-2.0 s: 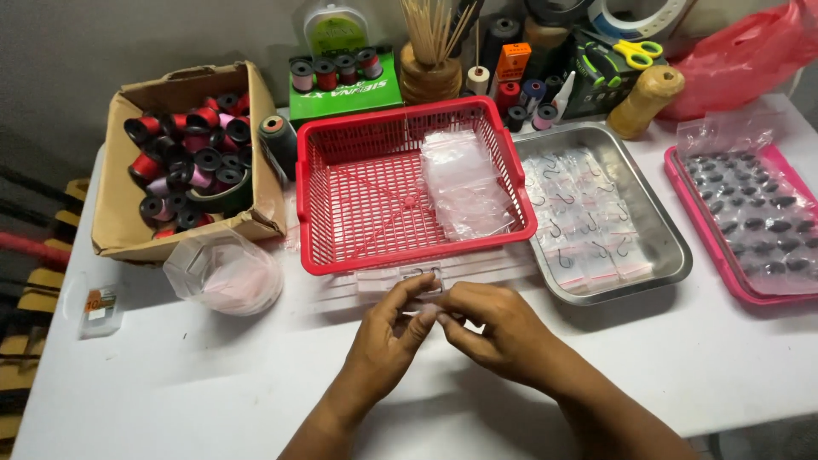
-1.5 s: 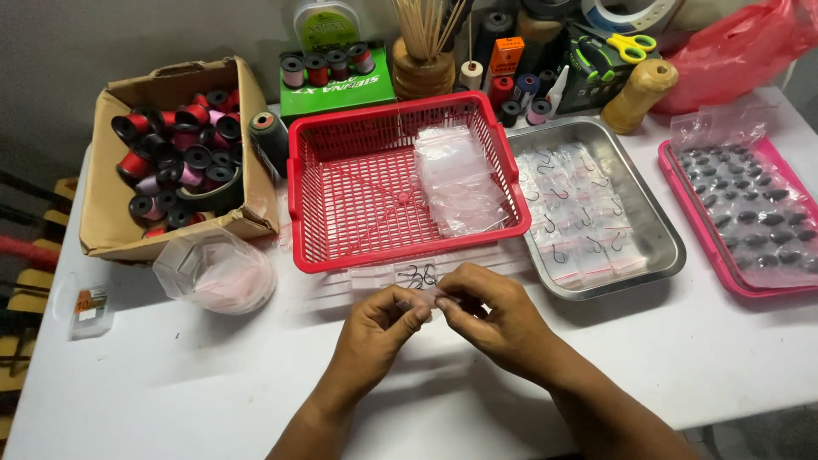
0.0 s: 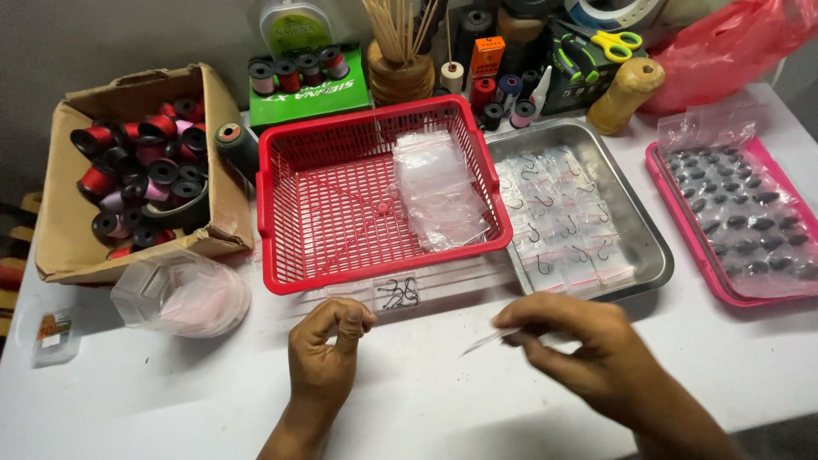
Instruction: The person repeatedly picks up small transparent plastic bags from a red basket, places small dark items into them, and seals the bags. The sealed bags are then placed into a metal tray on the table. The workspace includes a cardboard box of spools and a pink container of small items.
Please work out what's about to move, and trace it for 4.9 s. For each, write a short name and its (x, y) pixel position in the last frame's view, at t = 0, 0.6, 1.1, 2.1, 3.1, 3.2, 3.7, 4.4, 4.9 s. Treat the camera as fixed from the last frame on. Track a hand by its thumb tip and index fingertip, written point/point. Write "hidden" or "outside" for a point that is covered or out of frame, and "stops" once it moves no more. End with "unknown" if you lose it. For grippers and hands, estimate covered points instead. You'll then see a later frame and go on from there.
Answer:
small clear zip bag with a fish hook: (492, 340) (538, 172) (521, 167) (510, 180) (526, 170) stops
left hand: (357, 309)/(372, 326) (366, 305)/(376, 323) (373, 307)/(381, 326) (377, 308)/(382, 327) (378, 310)/(387, 326) (379, 312)/(386, 329) (345, 308)/(359, 318) (206, 305)/(242, 322) (164, 286)/(154, 304)
right hand: (517, 343)/(501, 323) (548, 166)/(561, 169) (527, 149)/(535, 149) (517, 183)/(525, 187) (700, 111)/(660, 97) (681, 133)/(645, 113) (615, 189)/(588, 183) (380, 383)/(396, 392) (383, 378)/(397, 393)

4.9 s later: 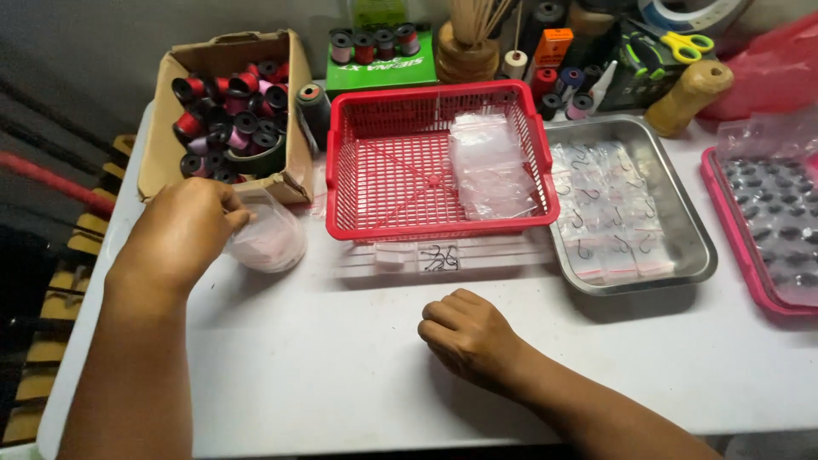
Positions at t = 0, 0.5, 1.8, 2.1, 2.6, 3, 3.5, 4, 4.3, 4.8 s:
small clear zip bag with red strip: hidden hidden hidden hidden (253, 212) (292, 210) (465, 226) (451, 247) stops
left hand: (244, 219)/(234, 233) (242, 224)/(252, 228) (238, 207)/(240, 216) (242, 216)/(249, 210) (238, 212)/(231, 222) (290, 214)/(286, 208) (444, 231)/(436, 218) (442, 248)/(444, 241) (441, 248)/(442, 243) (439, 248)/(439, 249)
right hand: (429, 320)/(438, 338) (425, 323)/(434, 336) (434, 319)/(436, 331) (435, 319)/(437, 330) (439, 317)/(443, 331) (423, 308)/(414, 305) (498, 214)/(494, 207) (465, 247)/(462, 240) stops

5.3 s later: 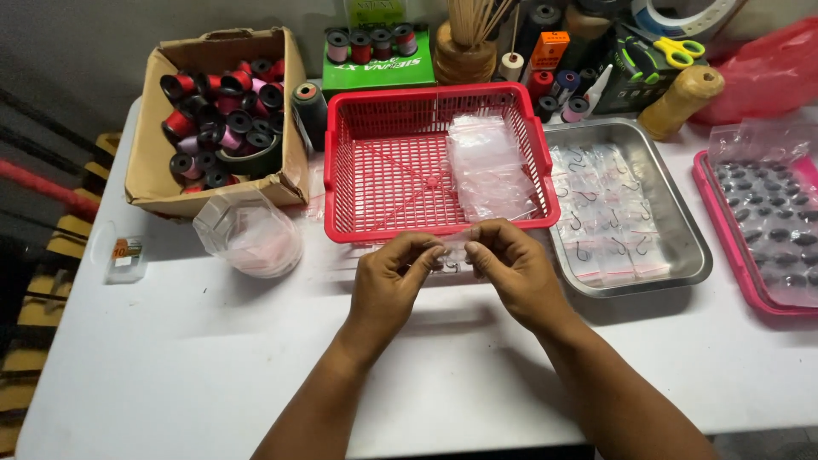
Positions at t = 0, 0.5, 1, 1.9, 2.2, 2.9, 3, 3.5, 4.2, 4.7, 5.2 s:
small clear zip bag with red strip: (454, 243) (458, 252) (449, 246) (456, 250) (459, 255) (453, 255) (459, 255) (449, 259) (463, 246) (468, 240) (468, 241)
left hand: (442, 246)/(444, 240) (445, 245)/(450, 271) (450, 249)/(451, 249) (450, 256)/(444, 234) (461, 262)/(455, 252) (456, 263)/(452, 242) (462, 262)/(459, 246) (439, 242)/(446, 247) (451, 253)/(452, 229) (459, 261)/(459, 234) (449, 250)/(449, 261)
right hand: (466, 245)/(462, 243) (478, 235)/(476, 269) (468, 251)/(473, 239) (479, 243)/(473, 262) (502, 229)/(479, 255) (471, 244)/(463, 255) (480, 237)/(471, 270) (451, 268)/(461, 259) (461, 260)/(444, 271) (472, 257)/(442, 232) (474, 253)/(446, 245)

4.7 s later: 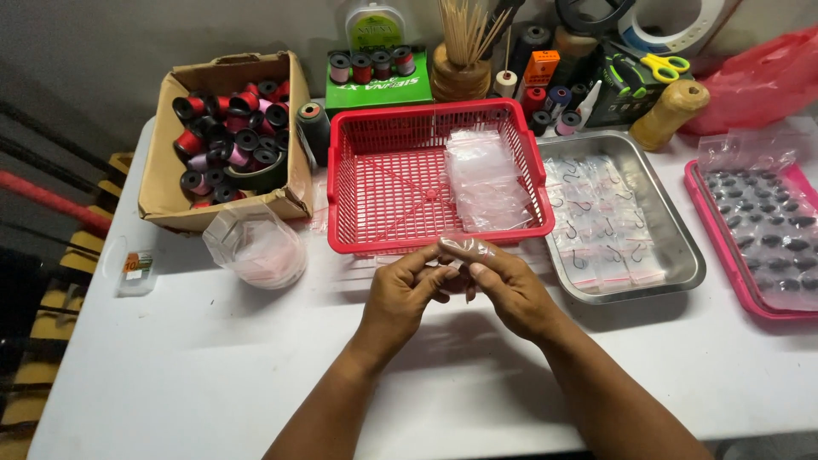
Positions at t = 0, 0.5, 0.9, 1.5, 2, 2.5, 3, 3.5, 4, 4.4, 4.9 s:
small clear zip bag with red strip: (465, 249) (465, 250) (460, 259) (451, 272) (441, 256) (444, 268) (441, 264) (425, 261) (421, 259) stops
left hand: (458, 269)/(457, 243) (447, 258)/(448, 269) (433, 252)/(437, 254) (435, 251)/(430, 263) (420, 244)/(414, 249) (461, 287)/(453, 248) (457, 283)/(447, 242) (446, 270)/(432, 238) (439, 265)/(428, 240) stops
right hand: (470, 265)/(440, 241) (471, 261)/(444, 254) (468, 268)/(440, 262) (458, 277)/(435, 288) (459, 271)/(450, 265) (448, 274)/(438, 284) (451, 272)/(438, 279) (483, 253)/(463, 249) (502, 238)/(482, 241) (455, 278)/(447, 267) (445, 270)/(445, 264)

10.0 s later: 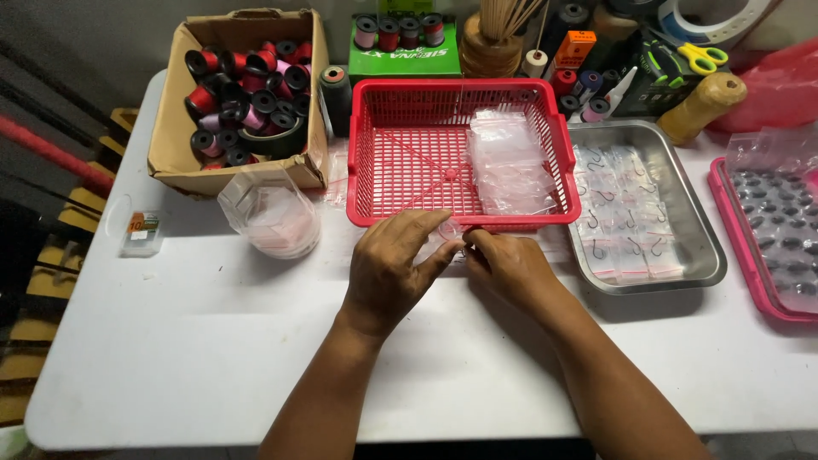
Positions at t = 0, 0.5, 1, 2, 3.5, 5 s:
small clear zip bag with red strip: (444, 234) (436, 227) (432, 222) (432, 221) (468, 247) (488, 235)
left hand: (462, 244)/(450, 214) (454, 232)/(442, 207) (449, 227)/(437, 202) (449, 228)/(438, 199) (480, 259)/(469, 227) (474, 251)/(463, 215)
right hand: (468, 258)/(475, 247) (484, 257)/(485, 242) (489, 258)/(479, 242) (483, 247)/(480, 244) (504, 249)/(504, 249) (513, 246)/(505, 243)

